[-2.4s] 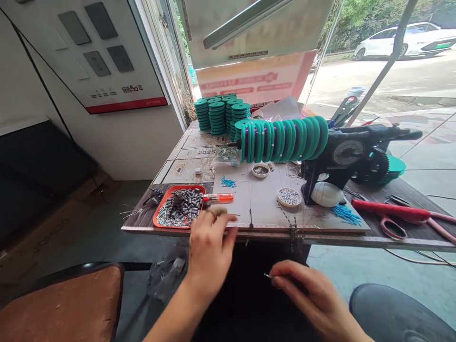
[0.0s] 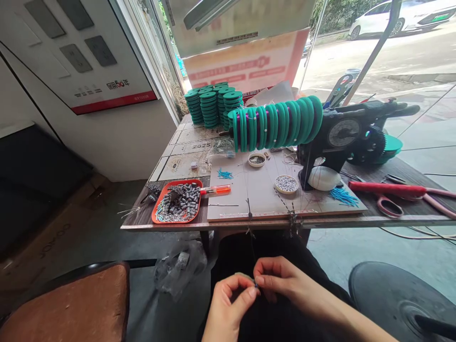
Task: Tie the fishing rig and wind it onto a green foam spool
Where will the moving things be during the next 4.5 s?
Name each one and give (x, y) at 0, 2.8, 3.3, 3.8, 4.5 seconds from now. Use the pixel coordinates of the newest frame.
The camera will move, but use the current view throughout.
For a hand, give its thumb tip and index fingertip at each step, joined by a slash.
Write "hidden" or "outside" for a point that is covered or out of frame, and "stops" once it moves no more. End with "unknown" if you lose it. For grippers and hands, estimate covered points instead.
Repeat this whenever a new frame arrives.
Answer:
pink-handled scissors: (380, 200) (393, 184) (455, 165) (284, 295) (282, 294)
fishing rig line with beads and sinker: (255, 283) hidden hidden (248, 275) (252, 281)
right hand: (255, 277)/(259, 289) (393, 189)/(409, 192) (443, 170)/outside (290, 310)/(296, 299) (297, 301)/(301, 302)

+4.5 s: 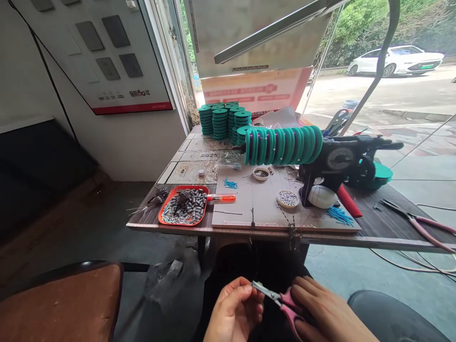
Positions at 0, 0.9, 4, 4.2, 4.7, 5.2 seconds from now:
pink-handled scissors: (281, 301) (282, 309) (386, 231) stops
fishing rig line with beads and sinker: (254, 284) (255, 286) (247, 245) (247, 244) (248, 259) (241, 296)
left hand: (256, 286)/(248, 289) (254, 288)/(248, 290) (249, 312)/(246, 308) (248, 257)/(240, 236) (249, 261)/(255, 287) (240, 306)/(243, 337)
right hand: (295, 313)/(298, 315) (284, 322)/(298, 326) (244, 219)/(239, 222) (242, 225)/(240, 225) (242, 221)/(242, 223) (242, 227)/(245, 229)

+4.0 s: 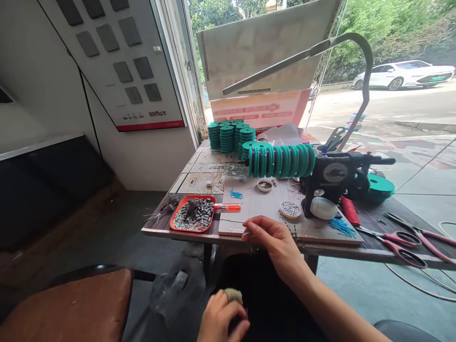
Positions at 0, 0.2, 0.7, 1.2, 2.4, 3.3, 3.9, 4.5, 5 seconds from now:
fishing rig line with beads and sinker: (251, 249) (250, 246) (251, 260) (245, 293) (245, 304) (246, 307) (247, 236) (246, 241) (249, 264)
left hand: (254, 313)/(250, 311) (252, 258)/(245, 240) (253, 261)/(258, 285) (244, 303)/(247, 333) (243, 332)/outside unknown
right hand: (247, 222)/(244, 227) (245, 226)/(244, 229) (246, 223)/(247, 229) (245, 229)/(249, 234) (249, 227)/(253, 232) (249, 225)/(252, 230) (244, 221)/(245, 229) (240, 218)/(244, 223) (245, 215)/(247, 217)

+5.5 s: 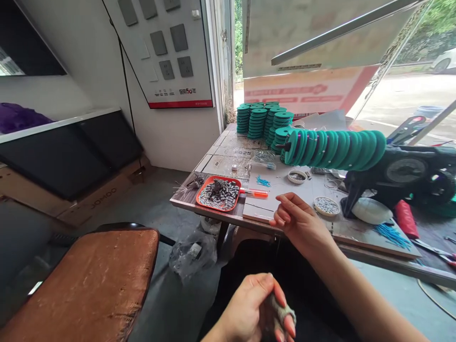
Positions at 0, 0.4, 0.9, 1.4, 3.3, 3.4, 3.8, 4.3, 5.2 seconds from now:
fishing rig line with beads and sinker: (274, 261) (269, 265) (274, 268) (272, 266) (268, 270) (268, 268) (270, 264) (270, 264) (284, 214)
left hand: (272, 268)/(283, 302) (263, 265)/(278, 300) (274, 277)/(281, 305) (275, 281)/(279, 311) unknown
right hand: (280, 200)/(278, 203) (280, 200)/(277, 203) (281, 202)/(273, 205) (282, 201)/(273, 206) (283, 200)/(274, 205) (283, 200)/(275, 204) (284, 200)/(277, 204) (285, 200)/(278, 204) (286, 193)/(279, 201)

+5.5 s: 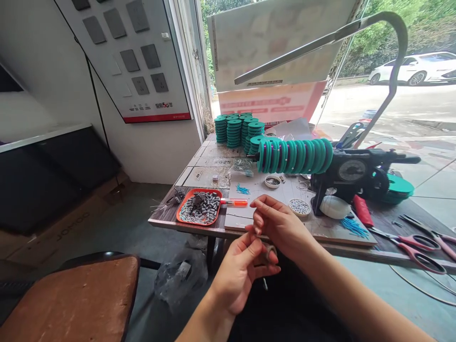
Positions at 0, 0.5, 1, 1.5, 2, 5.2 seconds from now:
fishing rig line with beads and sinker: (262, 256) (257, 266) (256, 266) (255, 255) (252, 239) (261, 202)
left hand: (264, 240)/(264, 249) (261, 280)/(258, 295) (260, 283)/(263, 294) (257, 273)/(260, 285) (245, 240)/(249, 238) (269, 127)/(262, 143)
right hand: (256, 202)/(251, 208) (259, 201)/(253, 206) (259, 203)/(256, 206) (260, 202)/(255, 206) (297, 222)/(289, 211) (303, 126)/(293, 130)

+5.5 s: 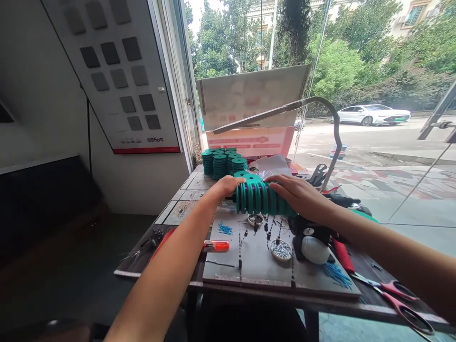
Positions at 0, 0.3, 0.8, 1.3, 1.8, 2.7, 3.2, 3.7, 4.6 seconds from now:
fishing rig line with beads and sinker: (240, 256) (239, 234) (239, 241) (238, 236) (236, 235) (232, 232) (230, 232) (232, 224) (236, 219)
left hand: (247, 174)/(241, 182) (247, 175)/(249, 179) (253, 180)/(252, 188) (241, 172)/(239, 175) (255, 189)/(260, 188) (249, 181)/(257, 188) (248, 180)/(255, 188) (249, 177)/(257, 188) (257, 174)/(253, 191)
right hand: (270, 185)/(265, 185) (265, 179)/(271, 190) (271, 173)/(268, 179) (276, 180)/(269, 186) (270, 198)/(268, 196) (252, 216)/(251, 218) (240, 207)/(242, 213) (273, 247)/(272, 252) (286, 251)/(278, 250)

